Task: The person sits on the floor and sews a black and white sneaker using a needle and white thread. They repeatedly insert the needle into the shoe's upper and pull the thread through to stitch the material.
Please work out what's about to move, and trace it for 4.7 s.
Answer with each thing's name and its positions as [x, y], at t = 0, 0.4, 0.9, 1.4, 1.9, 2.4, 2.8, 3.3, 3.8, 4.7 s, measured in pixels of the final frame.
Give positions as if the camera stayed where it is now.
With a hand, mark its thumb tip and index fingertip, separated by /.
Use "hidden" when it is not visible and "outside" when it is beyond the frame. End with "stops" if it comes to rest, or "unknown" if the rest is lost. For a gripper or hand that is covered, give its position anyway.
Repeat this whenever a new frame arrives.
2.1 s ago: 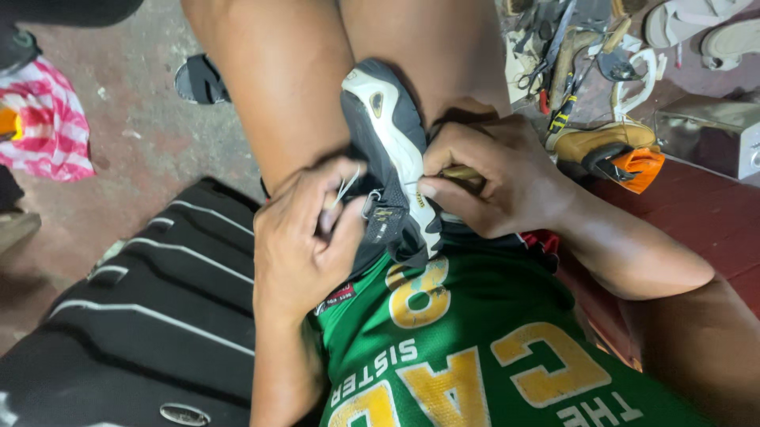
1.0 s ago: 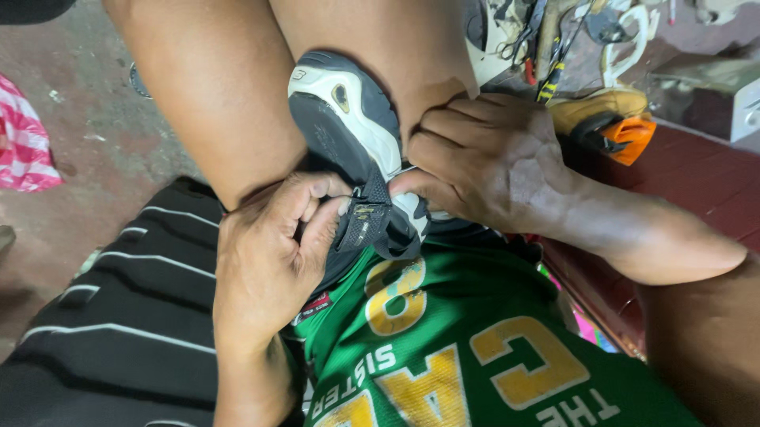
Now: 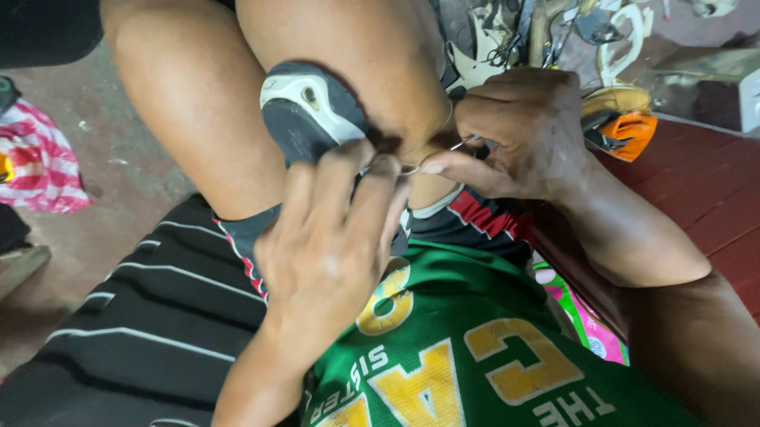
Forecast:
small black and white shoe: [327, 133] [336, 146] [323, 141] [340, 156] [338, 161] [326, 167] [321, 170] [326, 162] [323, 154] [342, 162]
wooden-handled stitching awl: [465, 142] [434, 179] [487, 167] [453, 178] [429, 185] [411, 191] [393, 187] [391, 178] [391, 155] hidden
white thread: [413, 168] [371, 178] [395, 196] [413, 125] [409, 118] [311, 207] [371, 191] [248, 188] [207, 167] [224, 155]
left hand: [401, 190]/[384, 163] [357, 176]/[352, 177] [383, 204]/[370, 124] [397, 219]/[338, 105] [389, 215]/[318, 99] [308, 220]/[288, 181] [314, 204]/[265, 239] [181, 186]/[149, 195] [308, 190]/[276, 203] [337, 203]/[291, 209]
right hand: [423, 169]/[486, 143] [397, 232]/[393, 155] [435, 203]/[443, 201] [532, 41]/[537, 30] [437, 180]/[419, 145] [397, 239]/[382, 161] [349, 228]/[354, 151] [347, 217]/[352, 144] [365, 233]/[369, 114] [412, 141]/[423, 170]

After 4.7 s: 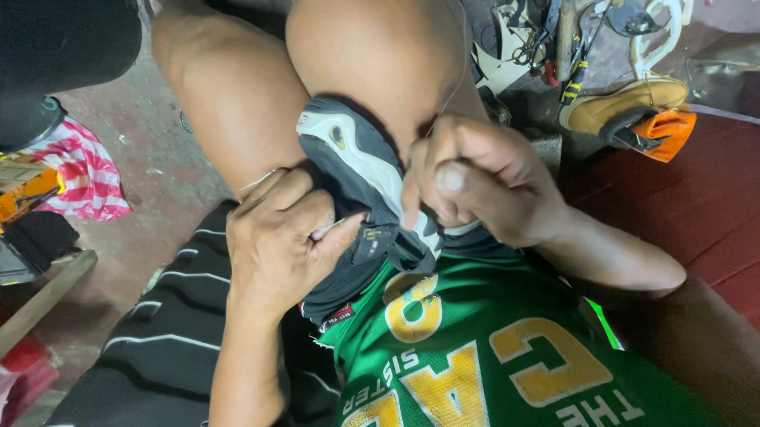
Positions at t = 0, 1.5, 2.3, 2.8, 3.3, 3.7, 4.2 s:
small black and white shoe: [368, 184] [368, 194] [369, 192] [366, 199] [365, 201] [375, 201] [393, 204]
wooden-handled stitching awl: hidden [401, 199] [443, 182] [405, 197] hidden hidden hidden
white thread: [255, 181] [417, 165] [250, 199] [239, 212] [239, 216] [258, 219] [339, 253]
left hand: [362, 219]/[317, 226] [364, 224]/[338, 207] [351, 238]/[338, 206] [359, 244]/[336, 219] [361, 249]/[336, 217] [382, 255]/[353, 232] [314, 266]/[282, 264]
right hand: [441, 169]/[451, 195] [430, 201]/[402, 187] [411, 198]/[428, 186] [398, 208]/[428, 189] [379, 219]/[423, 196] [402, 200]/[441, 178] [434, 194]/[460, 173]

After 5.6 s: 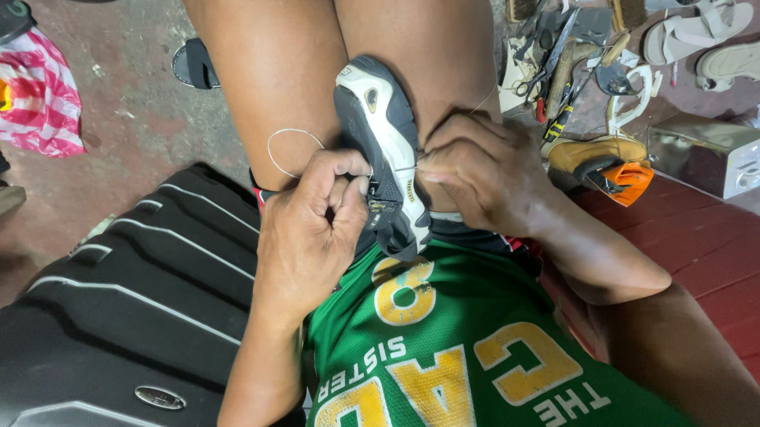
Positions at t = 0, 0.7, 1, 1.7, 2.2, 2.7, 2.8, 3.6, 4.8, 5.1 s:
small black and white shoe: [384, 157] [388, 151] [384, 153] [388, 157] [402, 127] [424, 157] [411, 156] [423, 159] [385, 156] [393, 155]
wooden-handled stitching awl: [416, 167] [424, 161] [443, 151] [484, 129] [518, 158] [494, 180] [517, 186] hidden [446, 182] [465, 179]
white thread: [291, 133] [286, 139] [280, 146] [430, 147] [464, 165] [445, 181] [457, 194] [430, 126] [303, 180] [373, 181]
left hand: [361, 183]/[357, 168] [362, 180]/[352, 161] [371, 178]/[355, 164] [358, 168]/[350, 162] [463, 189]/[457, 166] [403, 187]/[409, 130] [404, 195]/[428, 133] [452, 219]/[426, 87] [208, 154]/[186, 207] [337, 180]/[338, 154]
right hand: [426, 172]/[431, 162] [409, 180]/[441, 154] [408, 174]/[468, 153] [451, 145]/[516, 133] [467, 180]/[534, 164] [456, 193]/[455, 180] [478, 211]/[478, 200] [684, 48]/[676, 58] [388, 207]/[411, 143] [416, 225]/[442, 112]

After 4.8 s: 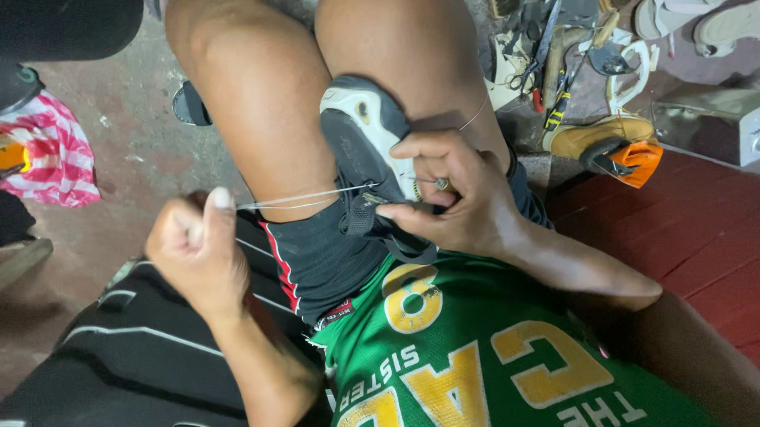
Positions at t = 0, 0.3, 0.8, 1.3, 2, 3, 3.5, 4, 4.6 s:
small black and white shoe: [378, 166] [384, 164] [394, 164] [402, 167] [396, 169] [395, 170] [405, 178] stops
wooden-handled stitching awl: [441, 184] [458, 180] [453, 168] [480, 171] [469, 169] [477, 147] [481, 134] [454, 157] [427, 181]
white thread: [303, 197] [367, 192] [345, 181] [358, 195] [381, 197] [506, 70] [500, 94] [459, 142] [506, 110]
left hand: [210, 184]/[195, 236] [332, 196]/[329, 170] [292, 160]/[278, 184] [364, 210]/[344, 190] [389, 199]/[357, 197] [393, 196]/[344, 200] [371, 213]/[325, 229] [415, 220]/[359, 195] [408, 201]/[378, 183]
right hand: [387, 214]/[401, 150] [415, 230]/[427, 117] [414, 228]/[437, 118] [433, 228]/[461, 118] [421, 225]/[438, 114] [512, 135]/[508, 167] [461, 149]/[468, 171] [506, 133]/[486, 131] [451, 192]/[436, 174]

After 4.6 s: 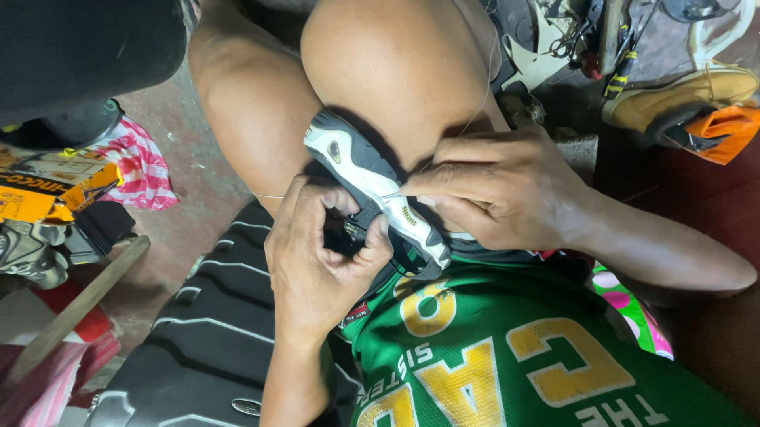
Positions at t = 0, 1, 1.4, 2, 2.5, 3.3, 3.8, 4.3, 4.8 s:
wooden-handled stitching awl: [401, 195] [401, 193] [458, 174] [436, 169] [429, 175] [443, 168] [440, 168] [401, 177] [431, 148]
white thread: [475, 116] [259, 202] [255, 208] [244, 213] [248, 218] [263, 218] [264, 219] [262, 205] [266, 211]
left hand: [383, 217]/[345, 205] [384, 216]/[339, 206] [366, 231]/[345, 207] [363, 233]/[333, 209] [364, 234]/[335, 210] [374, 240]/[345, 235] [332, 214]/[338, 201] [351, 208]/[332, 194] [361, 204]/[342, 197]
right hand: [430, 203]/[409, 188] [420, 184]/[415, 187] [421, 191]/[434, 183] [402, 193]/[439, 173] [394, 202]/[430, 180] [422, 186]/[459, 167] [415, 185]/[415, 180] [411, 184]/[418, 165] [411, 184]/[466, 146]

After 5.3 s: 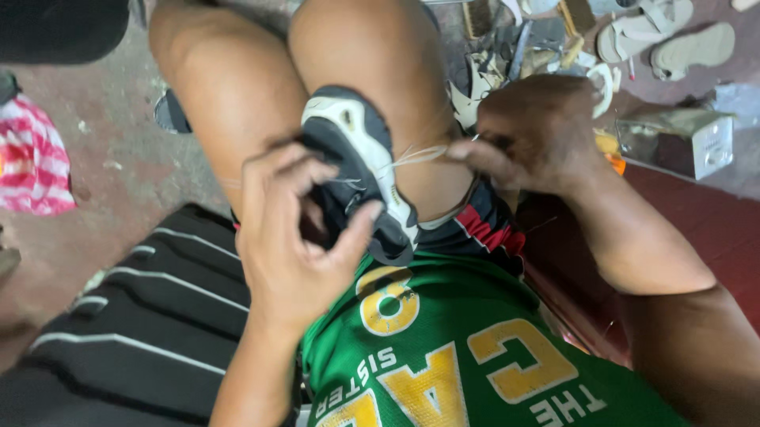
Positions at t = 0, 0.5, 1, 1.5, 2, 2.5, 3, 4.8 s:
small black and white shoe: [360, 172] [390, 156] [400, 168] [402, 172] [381, 168] [384, 170] stops
wooden-handled stitching awl: [473, 139] [467, 144] [461, 150] [465, 149] [470, 148] [451, 143] [452, 139] hidden
white thread: [416, 157] [269, 177] [417, 155] [424, 142] [385, 143] [383, 135] [412, 123] hidden
left hand: [374, 207]/[328, 167] [394, 170]/[390, 165] [403, 180]/[405, 134] [399, 151]/[393, 147] [360, 151]/[358, 138] [366, 143]/[367, 131] [400, 168]/[386, 134] [426, 213]/[375, 99]
right hand: [447, 147]/[505, 141] [414, 220]/[433, 170] [427, 180]/[427, 142] [436, 192]/[457, 180] [418, 177]/[413, 131] [406, 158]/[413, 148] [411, 149]/[412, 144] unknown

